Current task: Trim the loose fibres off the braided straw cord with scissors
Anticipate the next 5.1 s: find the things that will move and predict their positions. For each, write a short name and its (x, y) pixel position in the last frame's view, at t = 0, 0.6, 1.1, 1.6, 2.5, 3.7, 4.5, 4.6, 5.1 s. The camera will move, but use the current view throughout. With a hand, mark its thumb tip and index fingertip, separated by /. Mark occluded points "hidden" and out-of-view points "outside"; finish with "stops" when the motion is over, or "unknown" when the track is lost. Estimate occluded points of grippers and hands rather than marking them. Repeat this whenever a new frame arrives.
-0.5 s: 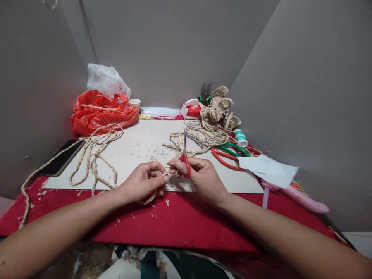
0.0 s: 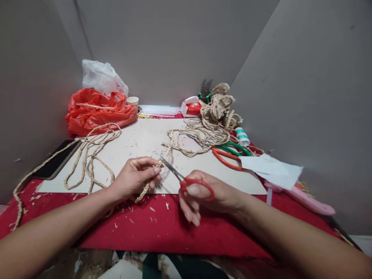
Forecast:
red-handled scissors: (183, 181) (180, 181) (179, 176) (178, 177) (188, 173) (178, 180) (173, 176) stops
left hand: (162, 169)/(160, 168) (162, 171)/(159, 167) (161, 170)/(158, 167) (162, 171)/(158, 170) (160, 168)/(157, 166) (155, 161)/(159, 164) (159, 167)/(161, 167) stops
right hand: (187, 186)/(198, 207) (185, 177)/(196, 205) (181, 174)/(198, 195) (180, 175)/(193, 199) (189, 176)/(204, 198) (171, 193)/(191, 199) (178, 182)/(185, 179) (178, 183)/(186, 180) (180, 183)/(191, 191)

